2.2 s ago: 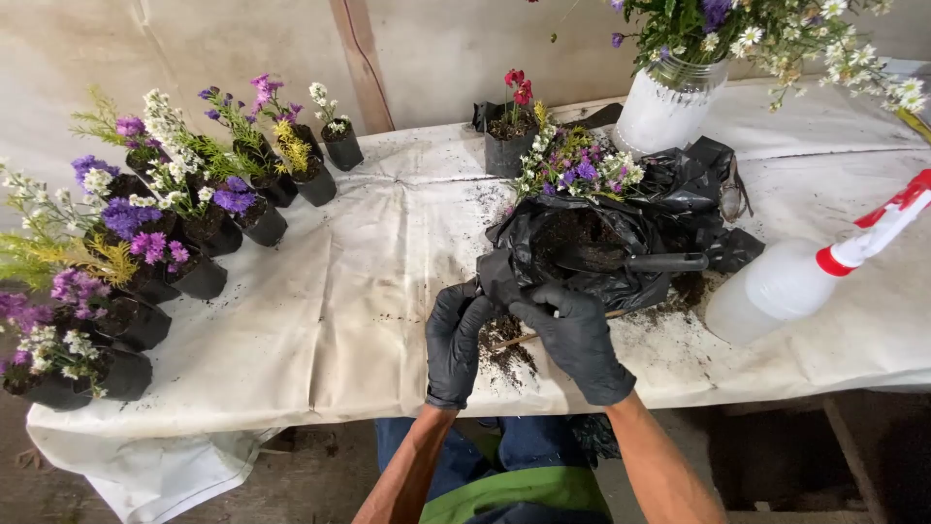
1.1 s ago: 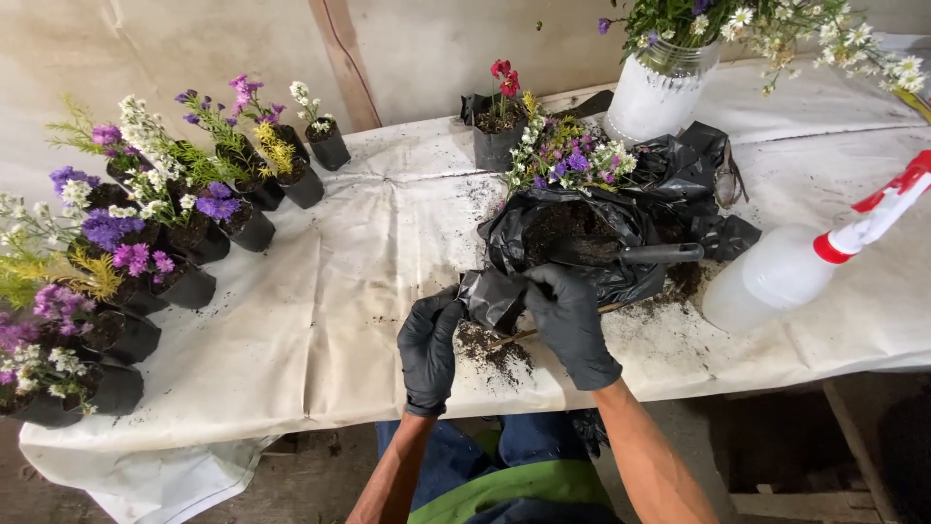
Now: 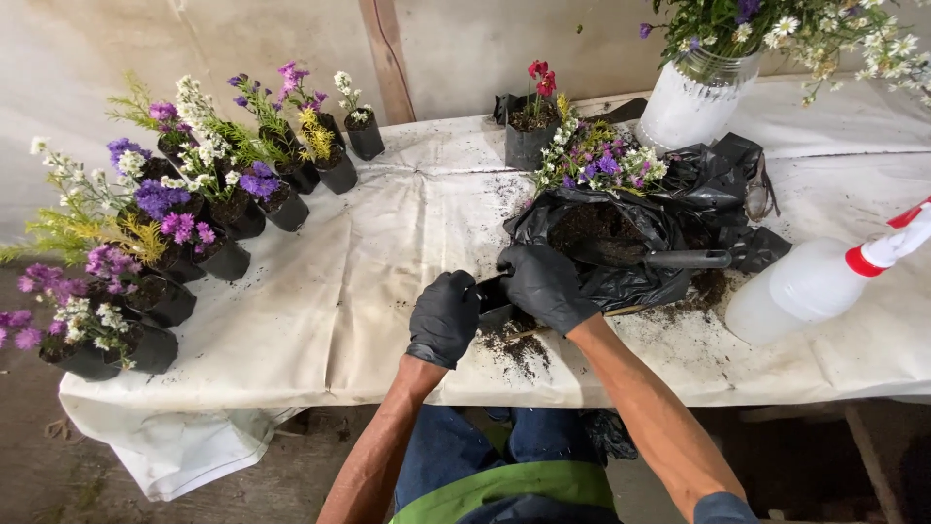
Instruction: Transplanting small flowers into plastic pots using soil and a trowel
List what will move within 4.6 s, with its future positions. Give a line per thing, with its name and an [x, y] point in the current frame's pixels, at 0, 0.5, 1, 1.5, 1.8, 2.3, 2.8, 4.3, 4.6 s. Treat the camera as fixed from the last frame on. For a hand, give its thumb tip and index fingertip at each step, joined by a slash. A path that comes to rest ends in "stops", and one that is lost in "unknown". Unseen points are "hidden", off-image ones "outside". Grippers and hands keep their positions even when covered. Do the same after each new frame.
small black plastic pot: [492, 298] [501, 285] [660, 167] [628, 177] stops
small black plastic pot: hidden hidden hidden hidden hidden [601, 223] [547, 278] [483, 278] [489, 281]
left hand: [475, 291]/[473, 285] [490, 277]/[489, 269] [486, 293]/[483, 285] [479, 303]/[483, 288] [479, 305]/[483, 290] [503, 296]/[488, 258] [533, 287]/[528, 256] [486, 270]/[486, 254] [484, 271]/[483, 264]
right hand: [493, 278]/[496, 263] [517, 289]/[511, 275] [664, 177]/[663, 179] [735, 177]/[728, 203] [736, 205]/[736, 213] [602, 214]/[609, 205] [566, 276]/[558, 277] [514, 299]/[486, 293] [490, 299]/[474, 284]

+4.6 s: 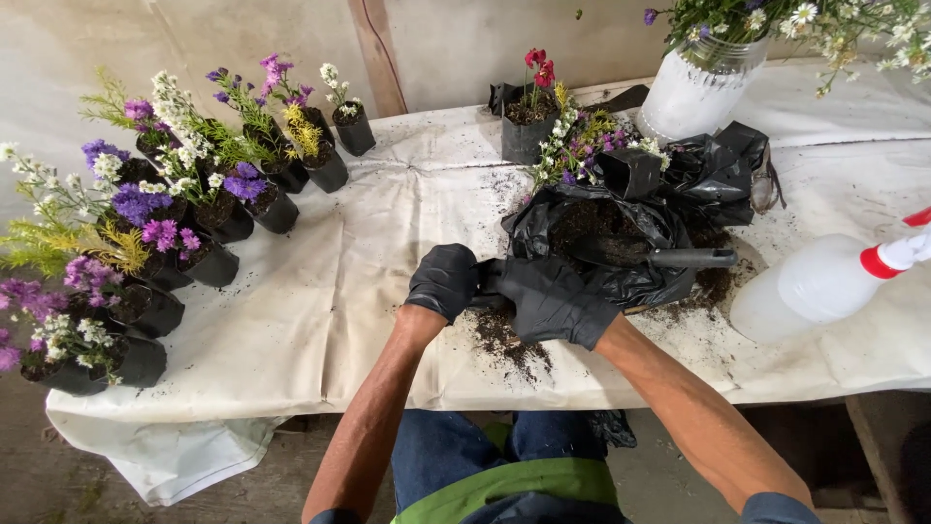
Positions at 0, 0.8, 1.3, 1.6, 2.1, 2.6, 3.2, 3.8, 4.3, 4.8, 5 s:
small black plastic pot: [487, 284] [486, 296] [491, 302] [499, 294] [490, 298] stops
left hand: [481, 273]/[481, 266] [471, 282]/[469, 285] [469, 287]/[464, 289] [477, 287]/[470, 289] [480, 286]/[471, 287] [466, 297]/[459, 303] [469, 303]/[458, 282] [504, 324]/[466, 258] stops
right hand: [489, 304]/[471, 288] [499, 299]/[510, 303] [539, 273]/[532, 251] [498, 298]/[509, 270] [498, 271]/[502, 277] [492, 332]/[481, 309] [507, 305]/[507, 295] [512, 313]/[492, 292] [680, 272]/[723, 260] [640, 258]/[655, 255] [648, 265]/[666, 254]

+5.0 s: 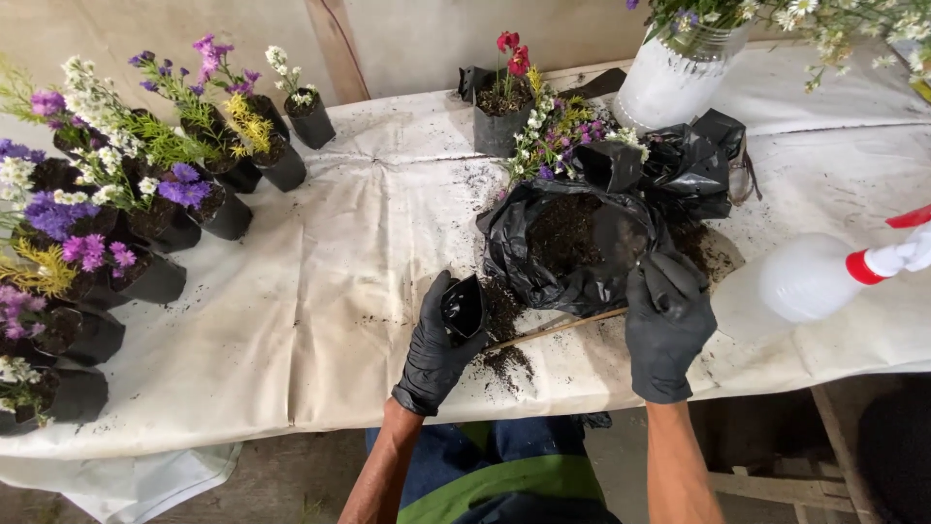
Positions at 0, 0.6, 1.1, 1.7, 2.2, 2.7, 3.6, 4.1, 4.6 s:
black-handled garden trowel: [640, 259] [636, 249] [621, 245] [625, 280] [608, 269] [631, 285] [533, 288] [480, 289] [481, 286]
right hand: [634, 266]/[652, 255] [624, 273]/[639, 256] [615, 263]/[621, 236] [624, 282]/[638, 284] [610, 273]/[615, 271] [641, 283]/[648, 288] [544, 275]/[550, 277] [493, 269]/[505, 273] [493, 273]/[503, 268]

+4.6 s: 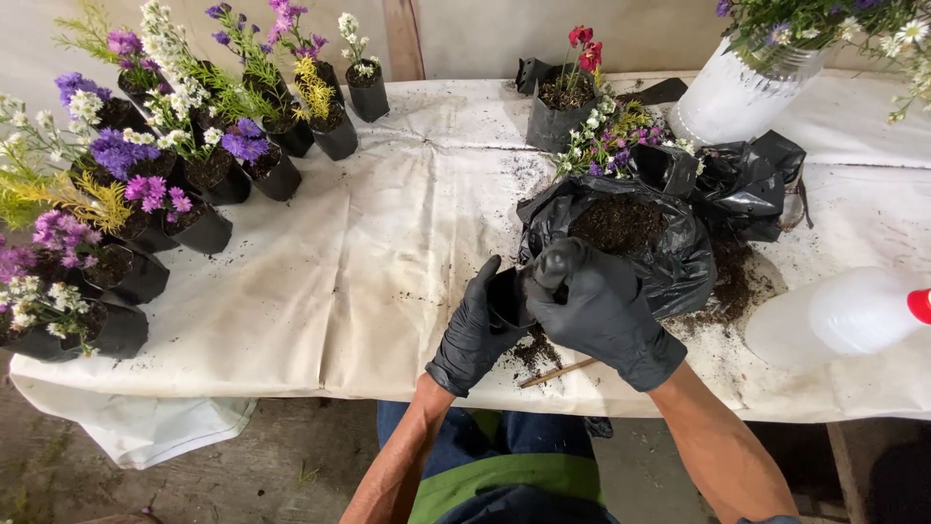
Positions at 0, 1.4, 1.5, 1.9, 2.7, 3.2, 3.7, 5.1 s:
black-handled garden trowel: [538, 277] [539, 292] [547, 297] [544, 289] [701, 263] [661, 244] [654, 239] [679, 255]
left hand: [525, 326]/[494, 254] [523, 335]/[496, 259] [524, 333]/[496, 258] [529, 335]/[495, 260] [525, 335]/[508, 289] [531, 332]/[504, 280] [525, 332]/[509, 278] [527, 331]/[509, 273]
right hand: [546, 266]/[558, 263] [545, 305]/[544, 300] [541, 300]/[546, 299] [537, 279]/[551, 275] [707, 270]/[709, 282] [652, 228]/[662, 236] [639, 258]/[666, 242] [679, 263]/[685, 263]

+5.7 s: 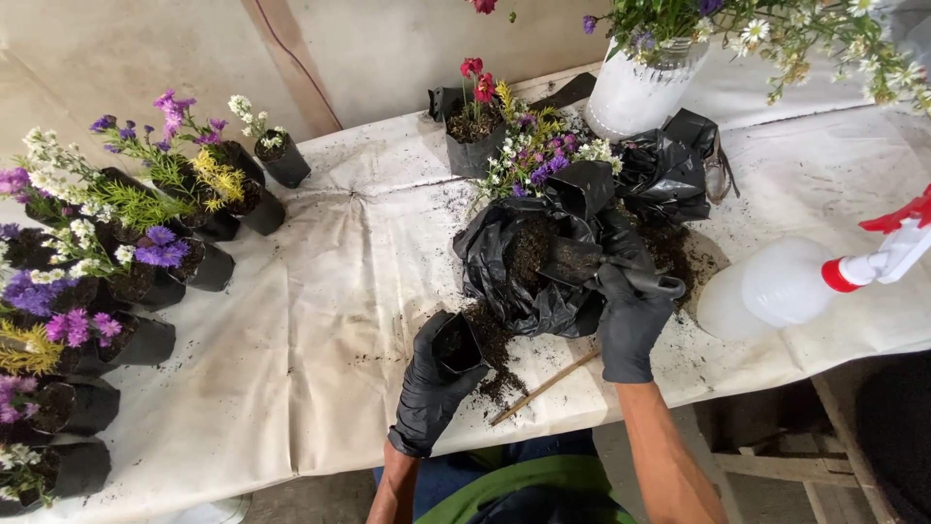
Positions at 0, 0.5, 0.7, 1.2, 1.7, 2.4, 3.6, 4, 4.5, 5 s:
black-handled garden trowel: [599, 269] [628, 283] [616, 298] [556, 319] [486, 338] [478, 351] [573, 307] [486, 348] [496, 337] [482, 344]
left hand: [483, 372]/[448, 318] [485, 367]/[434, 310] [486, 367]/[435, 312] [487, 365]/[440, 313] [489, 366]/[434, 310] [489, 371]/[433, 310] [487, 377]/[452, 331] [467, 381]/[453, 345] [463, 383]/[445, 327] [482, 400]/[440, 317]
right hand: [602, 269]/[617, 258] [636, 277]/[652, 272] [628, 292]/[642, 280] [565, 309]/[571, 304] [474, 334]/[484, 331] [467, 354]/[475, 358] [566, 306]/[571, 311] [492, 347]/[506, 366] [489, 347]/[521, 361] [458, 339]/[496, 352]

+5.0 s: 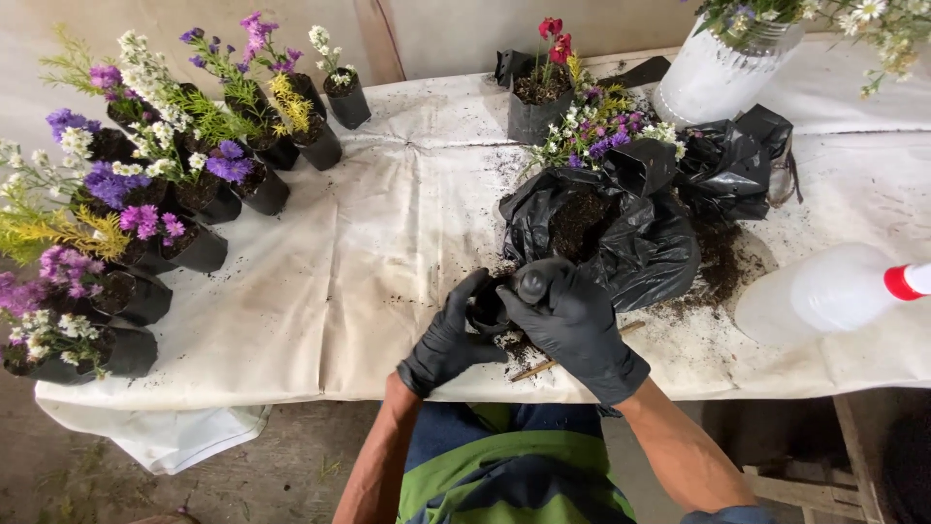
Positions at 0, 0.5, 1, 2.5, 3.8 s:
black-handled garden trowel: [525, 293] [529, 290] [533, 286] [642, 258] [616, 276]
left hand: [508, 354]/[482, 267] [505, 343]/[490, 258] [514, 339]/[493, 263] [524, 339]/[480, 261] [569, 230]/[559, 193]
right hand: [502, 284]/[537, 302] [513, 288]/[531, 282] [534, 294]/[540, 280] [635, 253]/[644, 259] [621, 299]/[611, 263]

